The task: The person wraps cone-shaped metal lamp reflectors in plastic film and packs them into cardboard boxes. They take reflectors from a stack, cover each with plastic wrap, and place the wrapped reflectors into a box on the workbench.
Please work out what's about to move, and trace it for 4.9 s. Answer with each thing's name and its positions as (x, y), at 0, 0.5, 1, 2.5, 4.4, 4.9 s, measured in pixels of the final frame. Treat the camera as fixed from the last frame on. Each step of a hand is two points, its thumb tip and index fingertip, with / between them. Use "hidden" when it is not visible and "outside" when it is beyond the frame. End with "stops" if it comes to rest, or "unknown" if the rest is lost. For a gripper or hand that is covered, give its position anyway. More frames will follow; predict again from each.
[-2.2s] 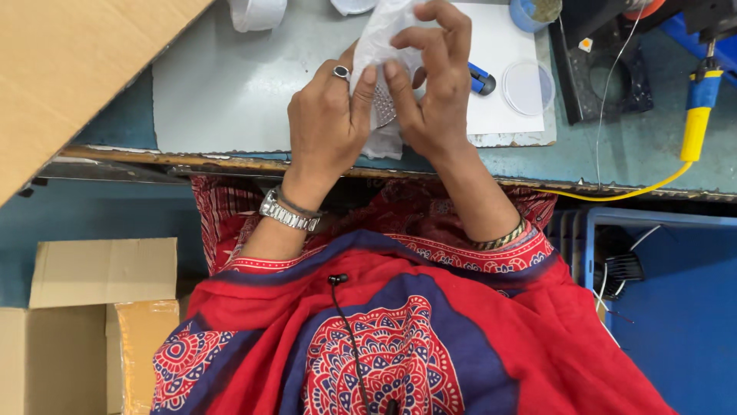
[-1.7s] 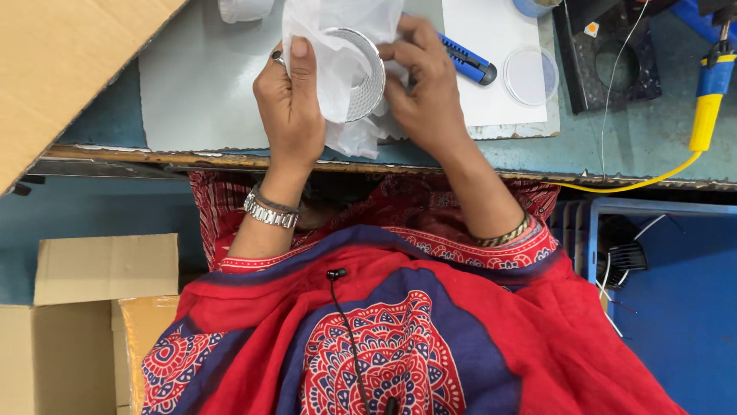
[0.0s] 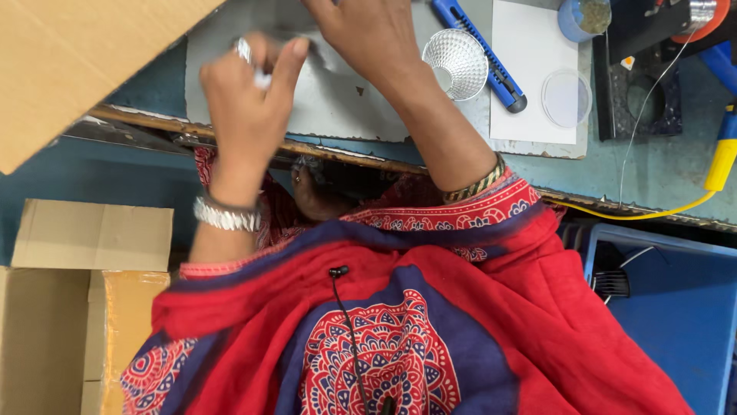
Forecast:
silver cone reflector: hidden hidden (303, 18) (280, 34) (402, 67) (493, 82)
white plastic wrap: (263, 80) (264, 62) (266, 43) (299, 119) hidden hidden
white plastic wrap: hidden hidden (305, 23) (303, 58) hidden hidden

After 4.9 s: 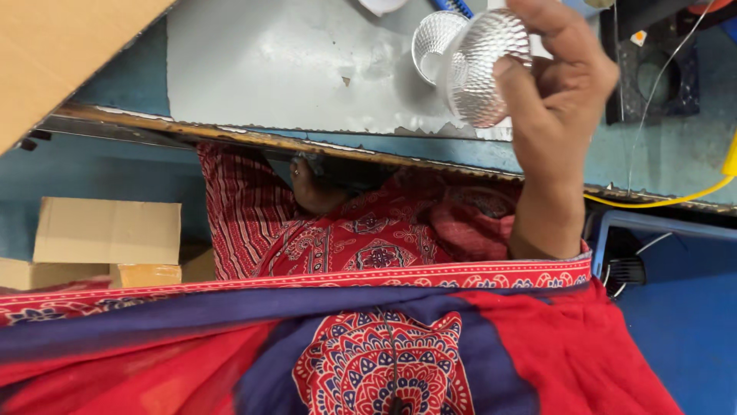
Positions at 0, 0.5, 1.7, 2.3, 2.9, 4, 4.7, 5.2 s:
silver cone reflector: (486, 69) (516, 81) (317, 47) (388, 96) (379, 97) (397, 115) (403, 114) (424, 90)
clear round lens cover: hidden hidden (563, 77) (499, 85) (409, 98) (405, 122) (409, 130) (429, 109)
right hand: (504, 61)/(519, 9) (537, 77)/(557, 32) (546, 106)/(563, 48) (489, 127)/(507, 52) (402, 155)/(398, 73) (392, 159)/(381, 113) (443, 113)/(424, 78) (483, 112)/(451, 40)

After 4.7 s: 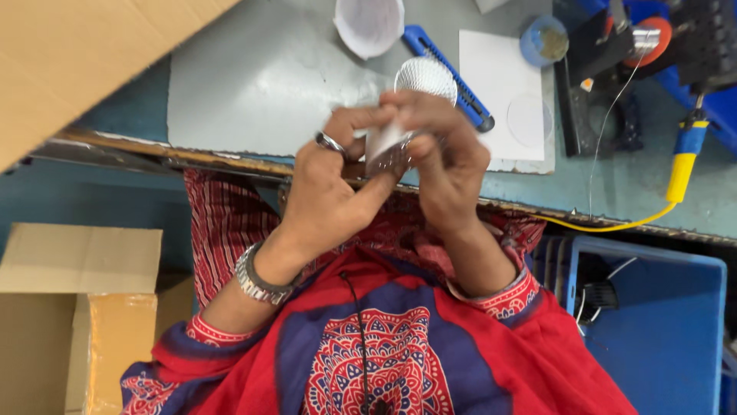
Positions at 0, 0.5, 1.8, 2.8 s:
silver cone reflector: (425, 80) (425, 80) (425, 80) (367, 91)
silver cone reflector: (389, 144) (406, 125) outside hidden
clear round lens cover: (394, 158) (410, 141) outside hidden
clear round lens cover: (530, 120) (530, 120) (530, 120) (503, 87)
left hand: (398, 167)/(385, 116) (403, 143)/(386, 96) (380, 99)/(375, 60) (386, 117)/(368, 43)
right hand: (422, 144)/(406, 115) (455, 144)/(427, 86) outside (497, 127)/(500, 62)

